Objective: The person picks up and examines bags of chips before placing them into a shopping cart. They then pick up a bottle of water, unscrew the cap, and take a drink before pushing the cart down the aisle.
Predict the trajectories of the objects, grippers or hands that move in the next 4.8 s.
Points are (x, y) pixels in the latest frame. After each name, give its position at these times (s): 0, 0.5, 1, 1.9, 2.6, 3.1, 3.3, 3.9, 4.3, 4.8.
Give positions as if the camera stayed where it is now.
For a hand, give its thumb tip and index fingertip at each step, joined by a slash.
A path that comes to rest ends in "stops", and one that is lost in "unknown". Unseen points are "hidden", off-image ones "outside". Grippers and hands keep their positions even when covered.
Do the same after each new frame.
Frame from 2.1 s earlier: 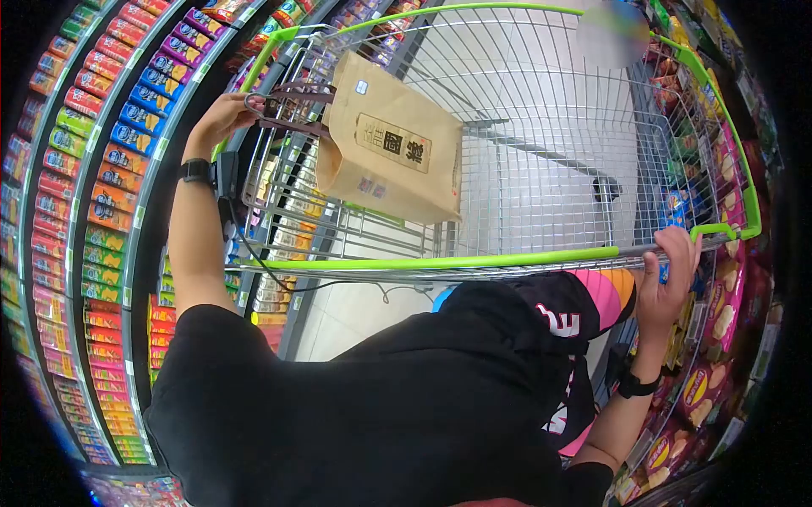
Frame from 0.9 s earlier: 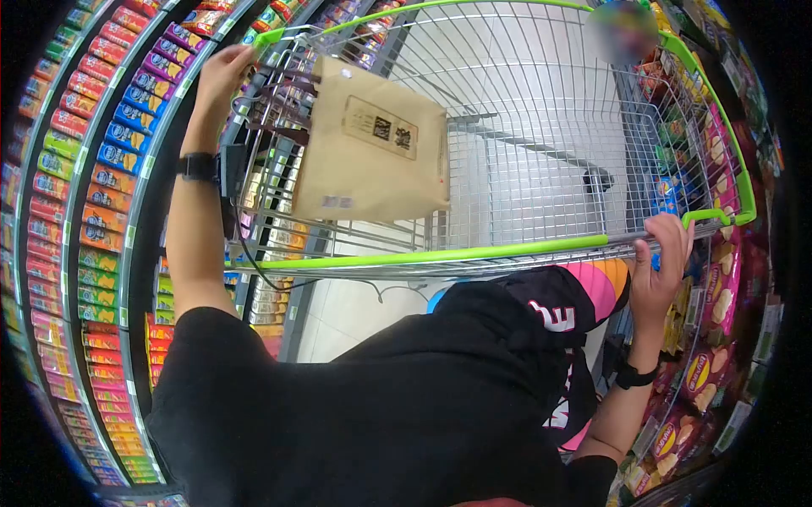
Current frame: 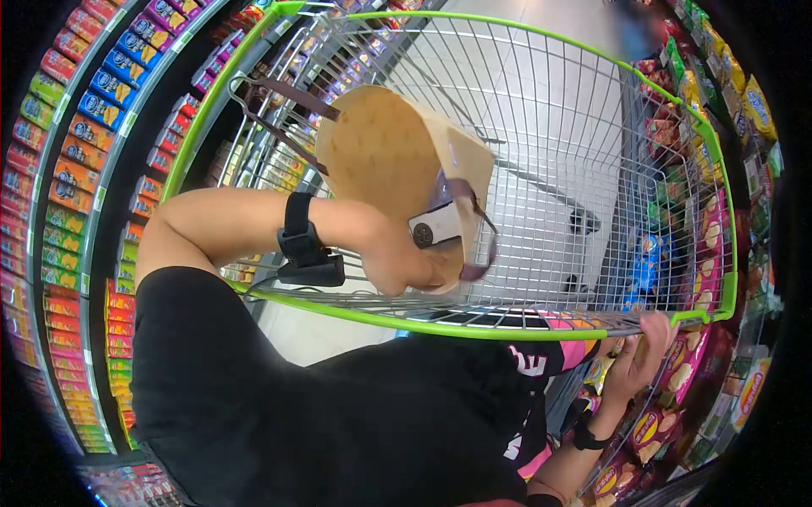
shopping cart with green trim: (507, 184) (550, 193) (567, 181) (669, 402) (669, 402) (527, 203) (518, 193) (564, 240) (597, 239) (583, 130)
brown paper bag: (403, 171) (419, 158) (398, 162) (593, 420) (404, 153) (369, 146) (363, 138) (461, 33) stops
clear blue plastic water bottle: (438, 196) (456, 155) (446, 166) (701, 424) (680, 374) (675, 361) (674, 362) (664, 366) (662, 409) (663, 396)
blue bottle cap: hidden hidden hidden (745, 355) (725, 325) (725, 313) (723, 314) (706, 315) (689, 368) (668, 351)
left hand: (401, 275)/(425, 274) (434, 163)/(442, 174) (424, 170)/(431, 170) unknown
right hand: (632, 332)/(643, 321) (630, 332)/(641, 320) (629, 333)/(640, 324) (628, 394)/(704, 345) (642, 376)/(681, 341) (644, 366)/(677, 330) (642, 367)/(678, 330) (627, 369)/(665, 332) (620, 405)/(658, 368) (616, 390)/(653, 357)

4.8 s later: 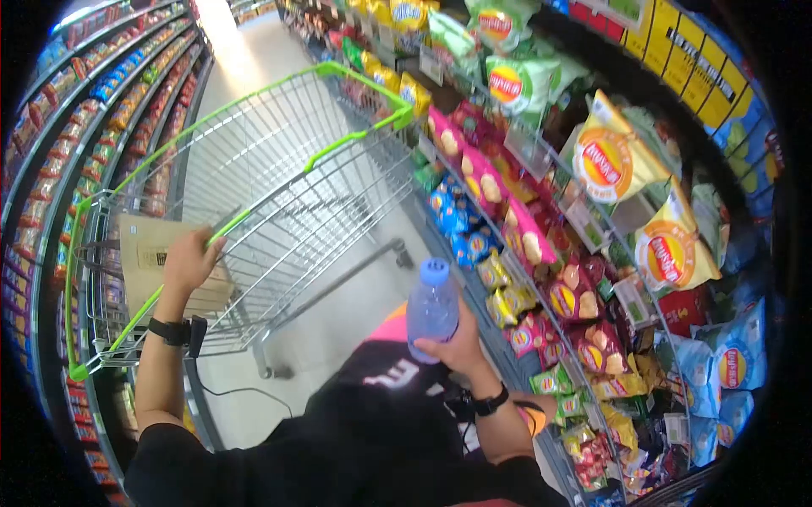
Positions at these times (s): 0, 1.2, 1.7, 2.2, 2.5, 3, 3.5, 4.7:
shopping cart with green trim: (254, 209) (231, 159) stops
clear blue plastic water bottle: (433, 313) (473, 310) (512, 337) (460, 352) (463, 349) (441, 370) (439, 356) (447, 316)
blue bottle cap: (435, 271) (488, 282) (527, 319) (482, 349) (495, 342) (482, 360) hidden hidden
left hand: (222, 239)/(208, 243) (301, 382)/(475, 351) (441, 433)/(571, 356) (455, 377)/(476, 338) (458, 376)/(475, 338) (415, 398)/(472, 371) (443, 354)/(483, 302) (496, 339)/(497, 355)
right hand: (415, 342)/(433, 287) (448, 341)/(474, 302) (478, 367)/(508, 333) (494, 349)/(510, 349) (480, 336)/(503, 351) (462, 390)/(468, 360) (515, 352)/(524, 332) (496, 364)/(508, 345)

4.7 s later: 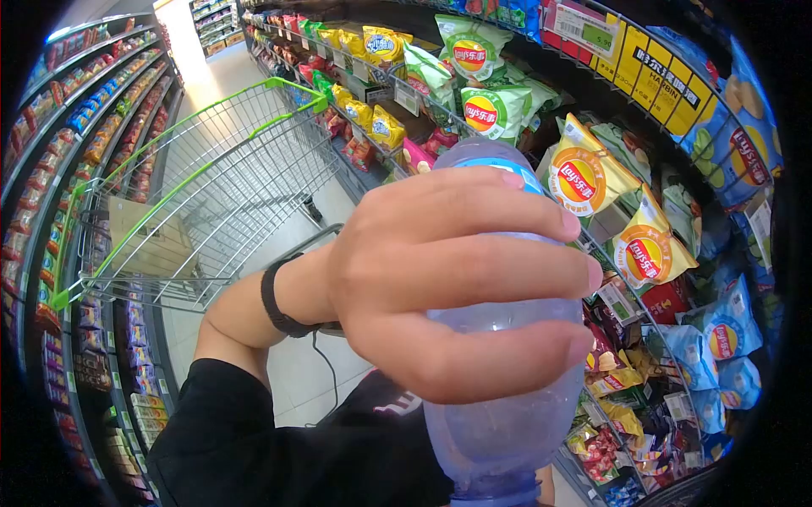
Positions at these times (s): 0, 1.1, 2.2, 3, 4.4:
clear blue plastic water bottle: (501, 336) (493, 334) (485, 344) (446, 388) (228, 97)
left hand: (532, 347)/(557, 352) (528, 357)/(556, 362) (521, 364)/(550, 382) (444, 393)/(475, 348) (232, 99)/(232, 92)
right hand: (499, 376)/(508, 358) (492, 381)/(500, 366) (492, 382)/(497, 366) (476, 407)/(497, 379) (360, 143)/(374, 155)

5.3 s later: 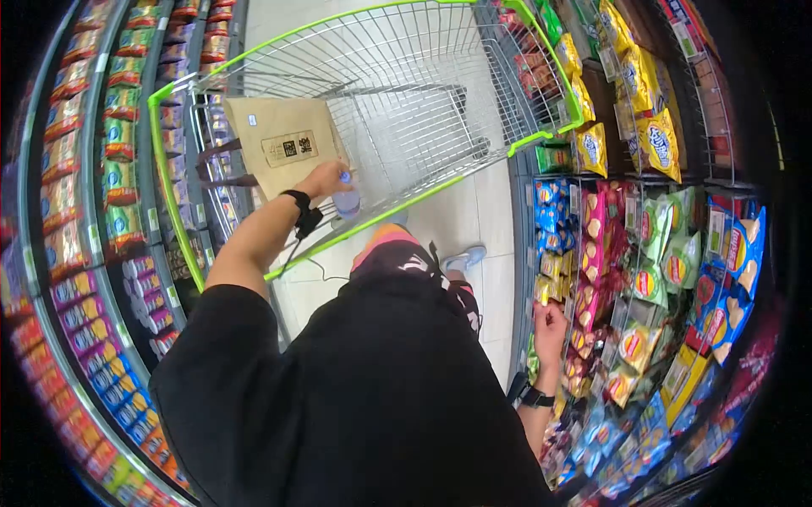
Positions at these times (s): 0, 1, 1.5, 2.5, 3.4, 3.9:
shopping cart with green trim: (368, 120) (376, 119) (383, 133) (346, 46) outside outside
clear blue plastic water bottle: (345, 196) hidden hidden hidden hidden outside
left hand: (351, 189)/(344, 179) (397, 180)/(397, 191) (410, 215)/(391, 209) (390, 72)/(372, 80) (377, 7)/(367, 10) outside
right hand: (539, 306)/(541, 319) (456, 406)/(447, 411) (462, 425)/(460, 422) (475, 378)/(473, 375) (542, 243)/(539, 243) (498, 213)/(494, 217)

